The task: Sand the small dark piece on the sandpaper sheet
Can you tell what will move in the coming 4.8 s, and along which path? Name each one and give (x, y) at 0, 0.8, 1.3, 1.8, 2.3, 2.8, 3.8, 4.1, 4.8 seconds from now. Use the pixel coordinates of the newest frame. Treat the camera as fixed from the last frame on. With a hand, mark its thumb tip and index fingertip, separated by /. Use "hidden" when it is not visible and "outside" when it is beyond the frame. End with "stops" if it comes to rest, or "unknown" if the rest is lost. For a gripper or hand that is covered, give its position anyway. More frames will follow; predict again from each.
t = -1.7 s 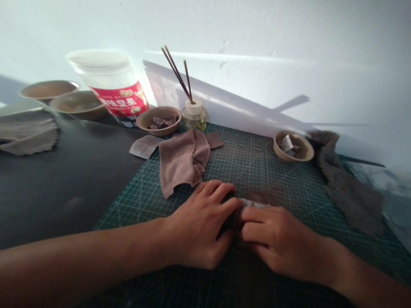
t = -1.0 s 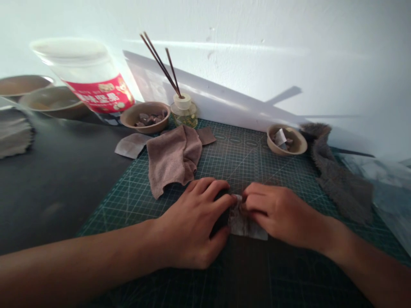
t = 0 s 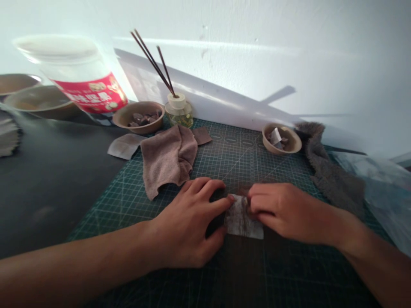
small dark piece: (249, 204) (240, 199) (241, 202) (243, 204) (243, 204) (243, 204) hidden hidden hidden
right hand: (248, 219)/(250, 229) (246, 212)/(247, 221) (248, 220)/(249, 230) (249, 207)/(249, 216) (250, 207)/(249, 216) (249, 207)/(250, 215) (250, 226)/(253, 235) (251, 227)/(253, 236) (250, 218)/(250, 224)

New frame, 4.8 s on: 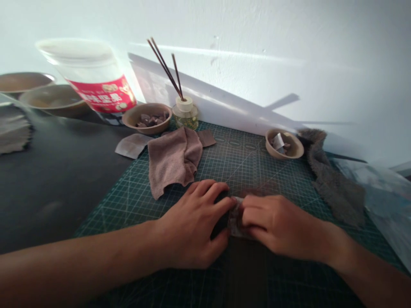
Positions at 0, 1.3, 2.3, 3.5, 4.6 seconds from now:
right hand: (252, 219)/(253, 225) (252, 222)/(252, 230) (251, 211)/(249, 217) (250, 220)/(252, 227) (251, 209)/(252, 216)

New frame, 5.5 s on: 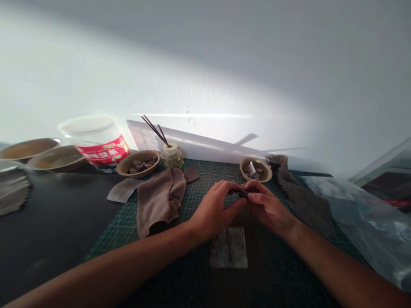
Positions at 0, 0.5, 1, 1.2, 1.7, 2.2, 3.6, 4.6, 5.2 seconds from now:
left hand: (241, 202)/(241, 192) (241, 199)/(244, 190) (242, 202)/(244, 195) (244, 203)/(242, 196) (243, 194)/(242, 195) (245, 203)/(246, 196) (240, 195)/(243, 196) (241, 205)/(248, 196) (241, 206)/(247, 197)
right hand: (248, 196)/(246, 188) (248, 196)/(247, 190) (247, 199)/(248, 196) (247, 201)/(249, 197) (247, 196)/(250, 194) (249, 198)/(250, 194) (245, 204)/(247, 199) (248, 200)/(247, 196) (249, 200)/(247, 197)

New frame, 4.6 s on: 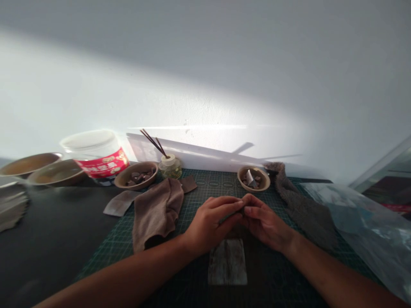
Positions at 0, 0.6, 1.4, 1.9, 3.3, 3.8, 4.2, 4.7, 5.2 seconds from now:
small dark piece: (241, 210) (243, 211) (239, 213) (240, 216) hidden hidden (226, 243) hidden hidden
left hand: (239, 216)/(246, 206) (239, 216)/(245, 207) (239, 221)/(240, 210) (238, 214)/(239, 216) (208, 265)/(218, 247) (210, 276)/(219, 250) (209, 281)/(219, 249) (206, 280)/(218, 250) (210, 280)/(217, 248)
right hand: (245, 210)/(245, 206) (246, 211)/(245, 207) (246, 215)/(246, 208) (243, 217)/(245, 212) (224, 256)/(223, 257) (233, 261)/(226, 264) (234, 254)/(231, 262) (233, 273)/(228, 278) (232, 275)/(225, 285)

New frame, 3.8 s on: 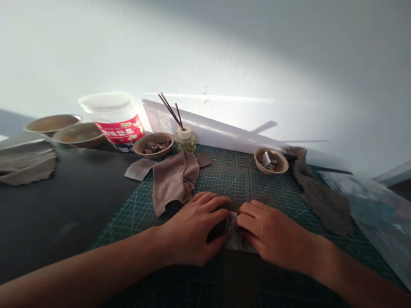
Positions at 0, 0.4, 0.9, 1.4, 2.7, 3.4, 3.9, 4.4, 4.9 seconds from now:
right hand: (246, 232)/(239, 233) (247, 226)/(244, 232) (245, 242)/(240, 245) (244, 243)/(238, 250) (246, 231)/(241, 238) (248, 230)/(243, 237) (249, 242)/(245, 248) (244, 236)/(238, 242) (248, 231)/(242, 238)

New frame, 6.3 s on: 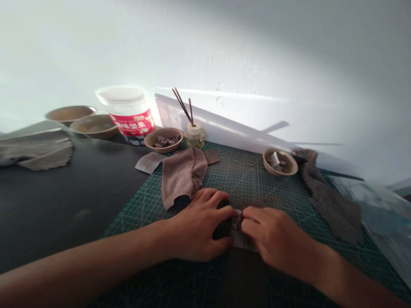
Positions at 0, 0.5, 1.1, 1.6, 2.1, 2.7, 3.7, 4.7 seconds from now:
right hand: (259, 232)/(250, 237) (256, 238)/(249, 244) (256, 236)/(249, 242) (258, 223)/(255, 230) (257, 234)/(248, 239) (261, 236)/(249, 240) (258, 232)/(249, 238) (259, 229)/(251, 235)

